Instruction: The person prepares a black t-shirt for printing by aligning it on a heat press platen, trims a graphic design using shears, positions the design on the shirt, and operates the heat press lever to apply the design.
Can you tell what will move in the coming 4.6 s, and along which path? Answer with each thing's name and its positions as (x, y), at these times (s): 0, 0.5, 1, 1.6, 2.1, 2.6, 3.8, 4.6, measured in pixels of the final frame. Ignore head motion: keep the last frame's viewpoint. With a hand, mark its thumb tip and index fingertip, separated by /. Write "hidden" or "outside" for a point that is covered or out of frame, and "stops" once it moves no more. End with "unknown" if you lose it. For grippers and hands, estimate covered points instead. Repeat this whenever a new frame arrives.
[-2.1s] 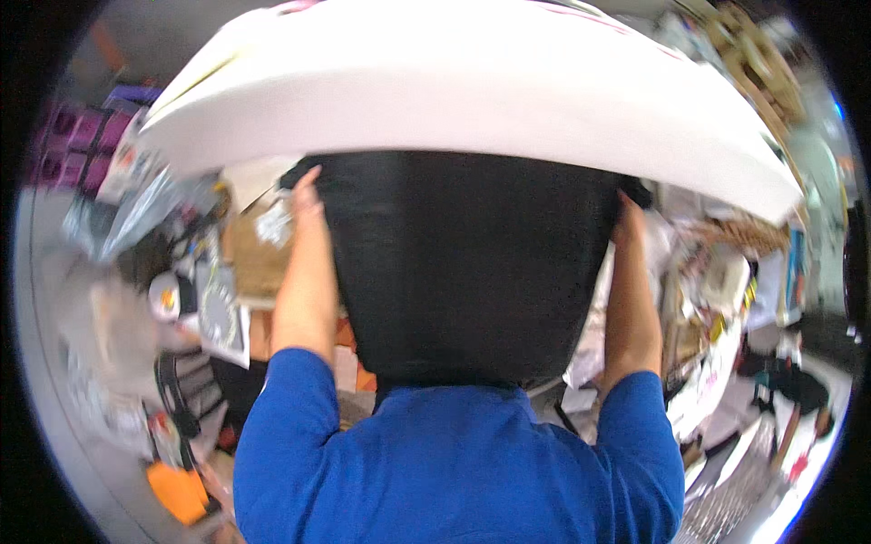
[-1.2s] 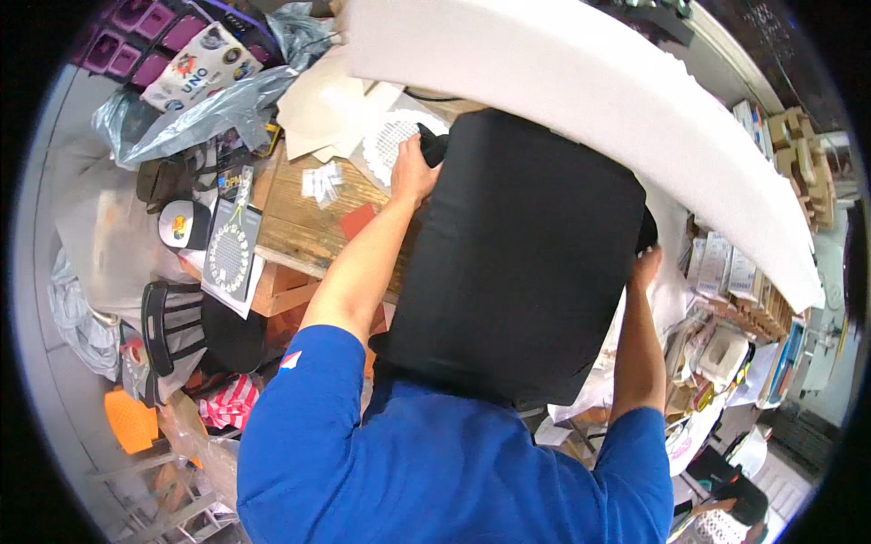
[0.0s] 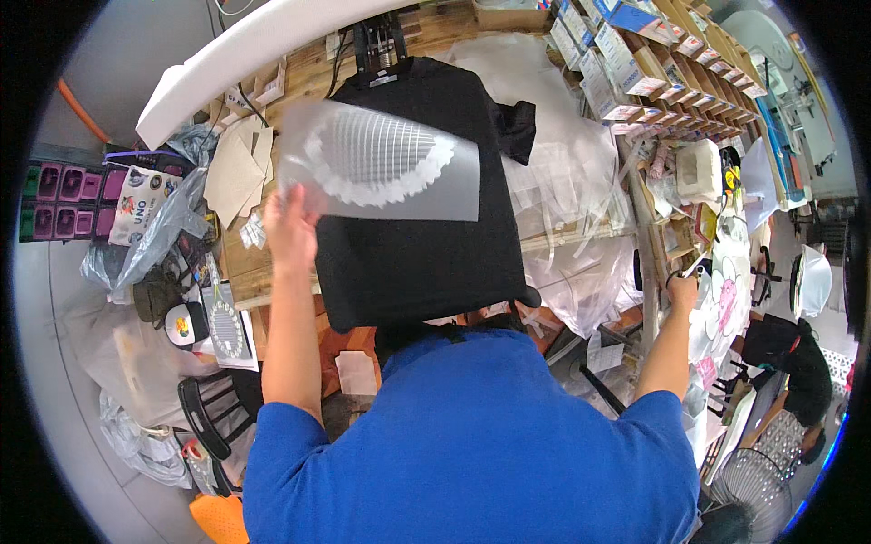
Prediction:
floral racket transfer sheet: (378, 163) (411, 188) (437, 190) (436, 212) (435, 223) (429, 236) (433, 196) (432, 196)
black-handled shears: (691, 268) (696, 277) (488, 327) (488, 310) (496, 288) (501, 267) (475, 307) (476, 307)
left hand: (292, 186)/(288, 183) (427, 226)/(412, 192) (447, 222)/(436, 184) (484, 276)/(491, 262) (487, 281)/(492, 275) (481, 290)/(488, 288) (463, 263)/(470, 258) (463, 264)/(472, 260)
right hand: (677, 273)/(686, 280) (678, 288)/(692, 280) (482, 346)/(485, 329) (477, 323)/(484, 310) (487, 293)/(488, 289) (496, 277)/(496, 268) (464, 315)/(470, 304) (465, 316)/(471, 307)

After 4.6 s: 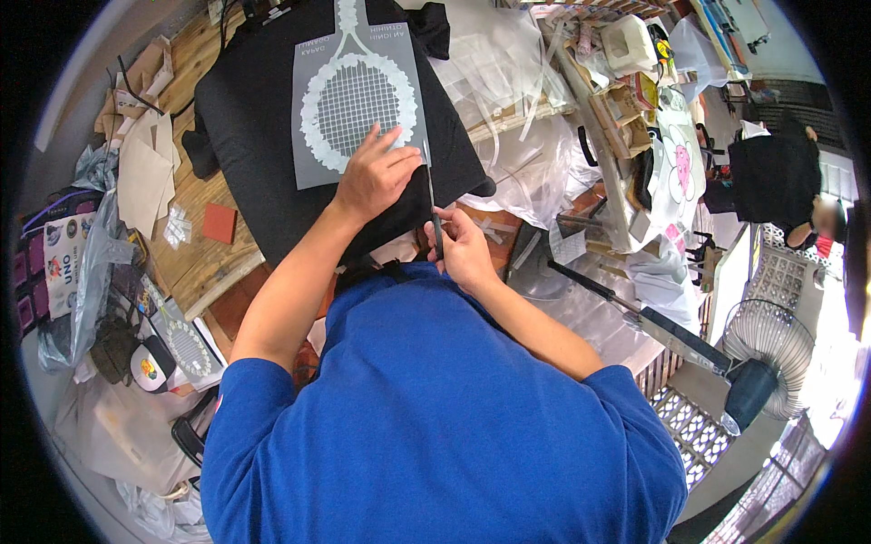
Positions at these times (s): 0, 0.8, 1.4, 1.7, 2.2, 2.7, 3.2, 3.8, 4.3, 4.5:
floral racket transfer sheet: (358, 102) (366, 122) (372, 137) (329, 103) (335, 113) (335, 114) (339, 122) (339, 127) (344, 136) (346, 137)
black-handled shears: (434, 211) (437, 161) (437, 115) (494, 98) (436, 239) (410, 224) (409, 195) (408, 195) (407, 155) (407, 139)
left hand: (408, 167)/(417, 159) (415, 188)/(425, 178) (415, 210)/(421, 199) (259, 157)/(268, 144) (353, 210)/(346, 187) (390, 177)/(395, 168) (392, 188)/(399, 177) (395, 186)/(397, 178) (392, 197)/(397, 191) (393, 200)/(397, 193)
right hand: (426, 222)/(428, 214) (432, 170)/(430, 168) (437, 115)/(435, 114) (489, 119)/(490, 106) (437, 266)/(436, 244) (404, 233)/(407, 222) (406, 203)/(406, 198) (406, 201)/(407, 196) (411, 160)/(408, 157) (411, 133)/(407, 132)

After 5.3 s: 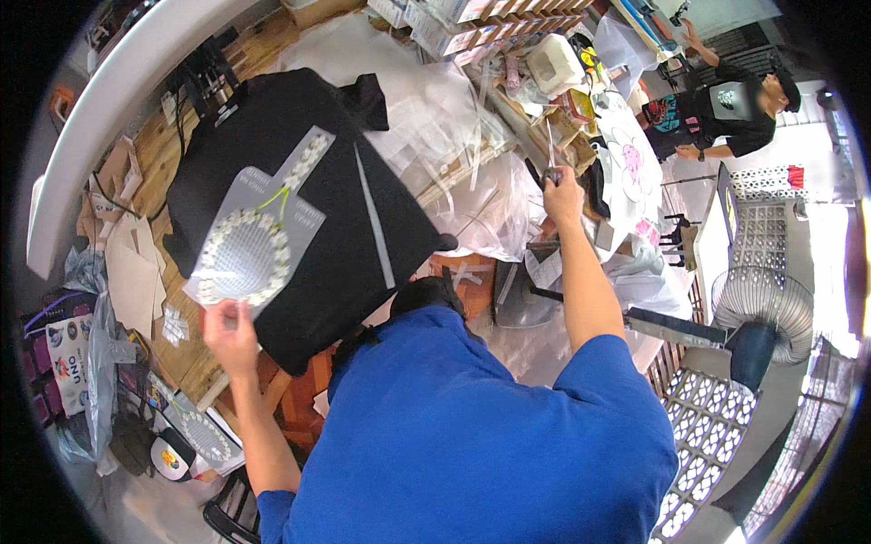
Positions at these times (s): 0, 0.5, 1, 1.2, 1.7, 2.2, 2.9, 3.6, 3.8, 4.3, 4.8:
floral racket transfer sheet: (256, 238) (234, 236) (246, 198) (249, 203) (277, 209) stops
black-handled shears: (551, 160) (553, 131) (545, 145) stops
thin strip of film: (374, 215) (374, 215) (462, 172) hidden hidden hidden hidden hidden hidden hidden hidden
left hand: (241, 307)/(236, 301) (167, 272)/(161, 265) (197, 228)/(182, 218) (262, 253)/(236, 231) (289, 265)/(262, 238) (339, 330)/(334, 306) (278, 271)/(260, 251) stops
right hand: (546, 178)/(555, 168) (543, 154)/(546, 143) (461, 189)/(459, 167) (367, 206)/(358, 184) (339, 223)/(327, 201) (338, 222)/(326, 200) (342, 216)/(329, 195) stops

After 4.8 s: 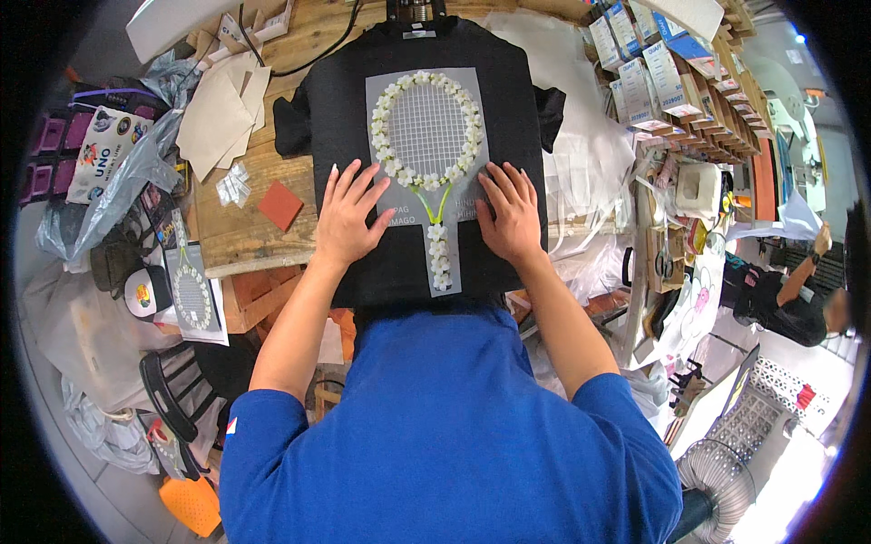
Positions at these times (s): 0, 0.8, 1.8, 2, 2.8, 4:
left hand: (388, 211)/(387, 181) (390, 214)/(387, 183) (275, 153)/(269, 136) (269, 170)/(264, 135) (260, 173)/(257, 134) (384, 207)/(382, 192)
right hand: (482, 202)/(484, 176) (484, 203)/(483, 176) (578, 132)/(584, 113) (586, 138)/(597, 106) (585, 117)/(587, 102) (484, 211)/(487, 190)

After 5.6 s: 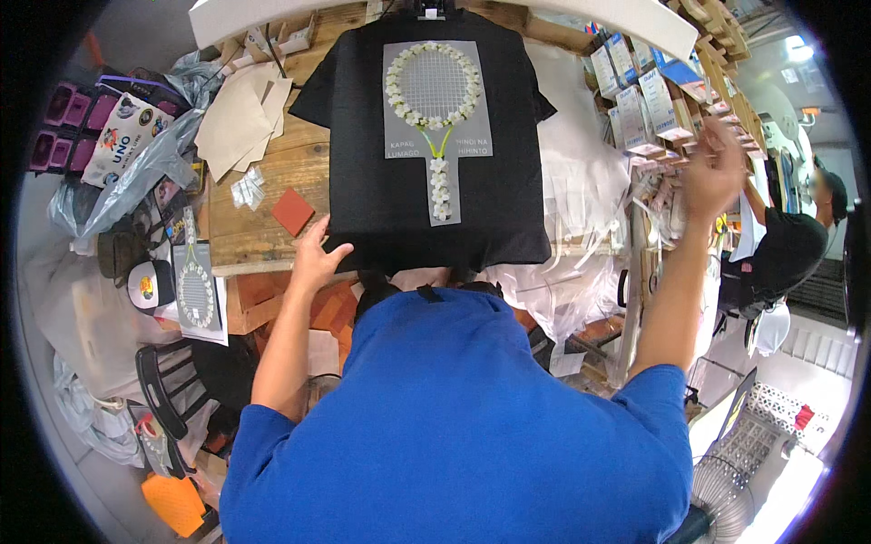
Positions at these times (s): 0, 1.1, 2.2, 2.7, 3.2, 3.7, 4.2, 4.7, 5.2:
black t-shirt: (435, 143) (401, 235) (472, 233) stops
heat press upper platen with lever: (435, 4) (411, 78) (469, 223) (469, 223) (469, 223) (469, 223) (469, 223) (449, 120) (465, 96)
clear backing film: hidden hidden outside outside (428, 538) outside outside (475, 461) (596, 285)
left hand: (345, 244)/(333, 216) (349, 210)/(348, 201) (431, 353)/(439, 355) (438, 486)/(447, 498) (438, 484)/(448, 495) (436, 485)/(446, 495) (523, 384)/(537, 380) (460, 156)/(454, 118) (457, 170)/(444, 153)
right hand: (697, 135)/(702, 121) (433, 174)/(456, 157) (474, 485)/(477, 487) (425, 516)/(425, 518) outside (445, 525)/(453, 526) outside (458, 409)/(458, 402) (627, 272)/(630, 266)

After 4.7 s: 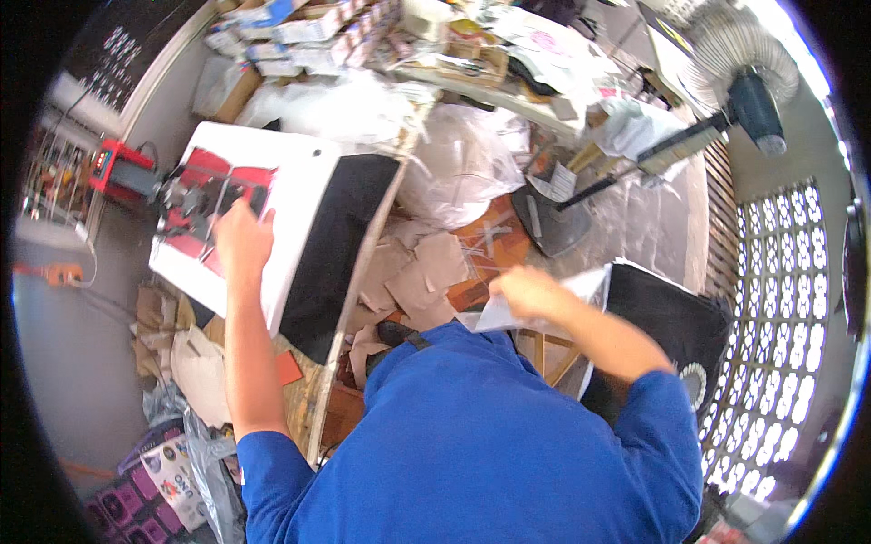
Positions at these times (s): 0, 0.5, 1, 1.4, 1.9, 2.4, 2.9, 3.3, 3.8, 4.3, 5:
heat press upper platen with lever: (238, 211) (227, 193) (206, 172) (213, 201) (226, 191) (216, 185) (211, 209) (206, 203) stops
clear backing film: (551, 302) (442, 127) hidden hidden hidden hidden hidden hidden hidden hidden hidden
left hand: (270, 212)/(243, 206) (276, 217)/(260, 223) (219, 213)/(215, 212) (150, 160)/(149, 173) unknown
right hand: (510, 301)/(504, 298) (453, 95)/(451, 91) (264, 192)/(248, 178) (271, 257)/(269, 257) (276, 246)/(273, 248) (291, 284)/(299, 280) (273, 263)/(274, 248) (272, 263)/(271, 249) (271, 262)/(267, 250) (272, 262)/(266, 251) (271, 263)/(260, 253)

